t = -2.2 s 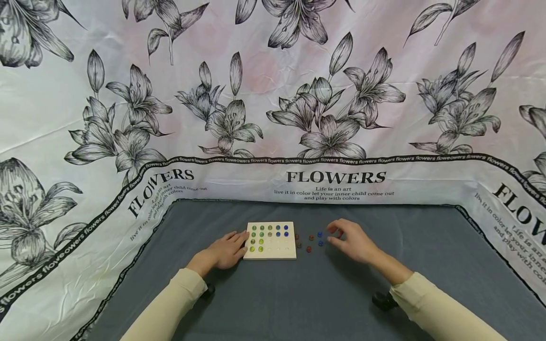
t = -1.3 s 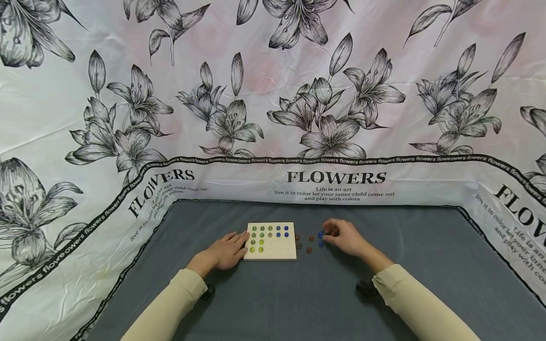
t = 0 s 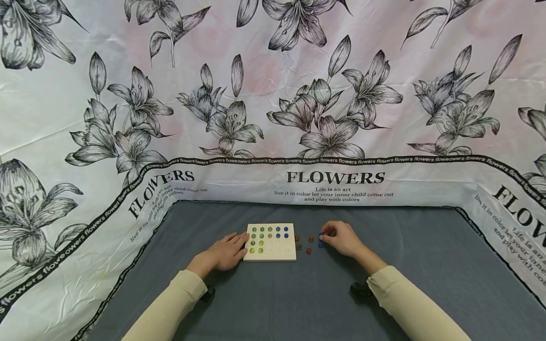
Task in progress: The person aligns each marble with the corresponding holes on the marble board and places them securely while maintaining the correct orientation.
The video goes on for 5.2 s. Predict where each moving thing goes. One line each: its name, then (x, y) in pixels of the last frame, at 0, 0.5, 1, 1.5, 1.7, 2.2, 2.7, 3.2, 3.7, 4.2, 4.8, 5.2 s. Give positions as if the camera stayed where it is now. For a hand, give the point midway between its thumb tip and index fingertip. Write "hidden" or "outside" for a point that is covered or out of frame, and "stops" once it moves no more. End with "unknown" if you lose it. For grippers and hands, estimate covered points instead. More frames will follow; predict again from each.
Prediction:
blue glass marble: (321, 236) (325, 234) (326, 231) (323, 232) (319, 231) (309, 234) (298, 236) (289, 237) (283, 238) (278, 240) (272, 241) (271, 241)
right hand: (324, 234) (328, 233) (329, 232) (325, 233) (322, 233) (311, 235) (301, 238) (291, 238) (285, 239) (281, 240) (275, 242) (274, 242)

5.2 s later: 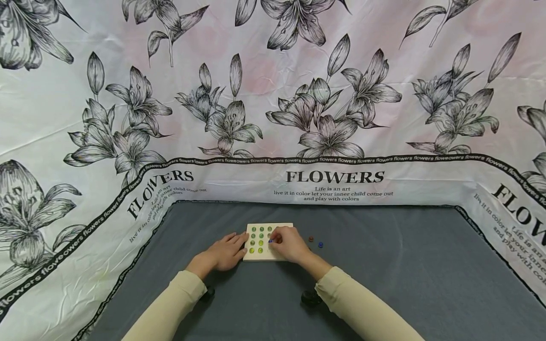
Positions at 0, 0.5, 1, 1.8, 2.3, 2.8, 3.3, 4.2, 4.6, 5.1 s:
right hand: (274, 241) (273, 242) (273, 242) (288, 249) (305, 249) (322, 243) (324, 240) stops

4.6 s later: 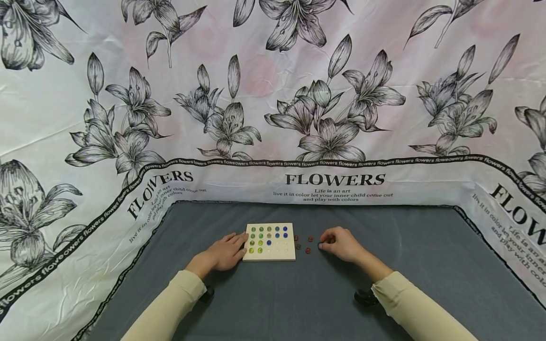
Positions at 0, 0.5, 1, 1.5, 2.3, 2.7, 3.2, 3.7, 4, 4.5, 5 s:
blue glass marble: (321, 245) (321, 245) (321, 247) (316, 247) (300, 242) (294, 241) (285, 243) (277, 247) (273, 250) (269, 252) (268, 254)
right hand: (323, 244) (323, 245) (323, 248) (318, 247) (303, 243) (296, 242) (288, 244) (278, 248) (275, 251) (271, 254) (270, 254)

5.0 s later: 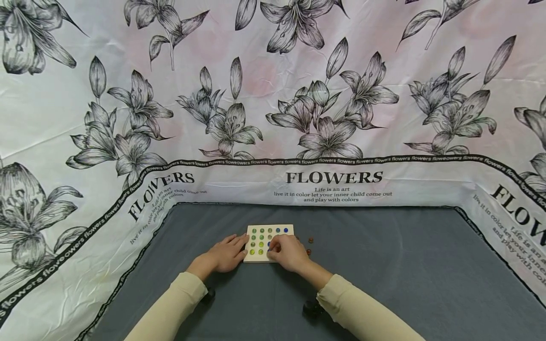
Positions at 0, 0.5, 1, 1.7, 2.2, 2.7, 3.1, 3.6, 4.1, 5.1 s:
right hand: (273, 251) (275, 250) (295, 242) (328, 230) (326, 231) (315, 237) stops

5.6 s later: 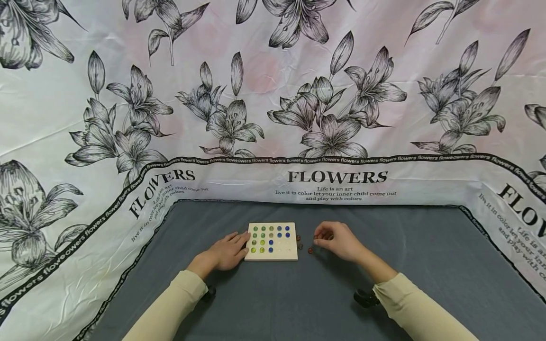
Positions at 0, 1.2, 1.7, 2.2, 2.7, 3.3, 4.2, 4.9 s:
reddish-brown glass marble: (316, 237) (301, 236) (294, 236) (285, 237) (281, 241) stops
right hand: (318, 239) (304, 237) (297, 238) (288, 239) (284, 243) (283, 243) (282, 242) (290, 239)

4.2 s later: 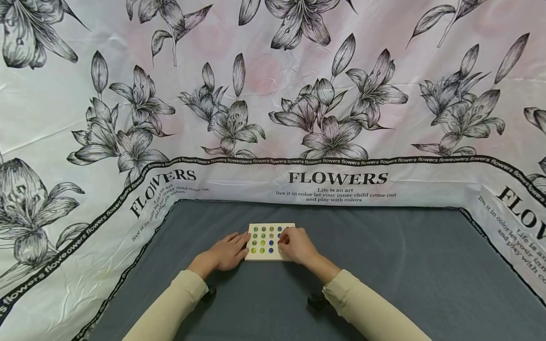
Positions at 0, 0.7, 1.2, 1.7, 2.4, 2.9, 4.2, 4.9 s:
right hand: (282, 242) (291, 239) (305, 237) (315, 239) (316, 246) stops

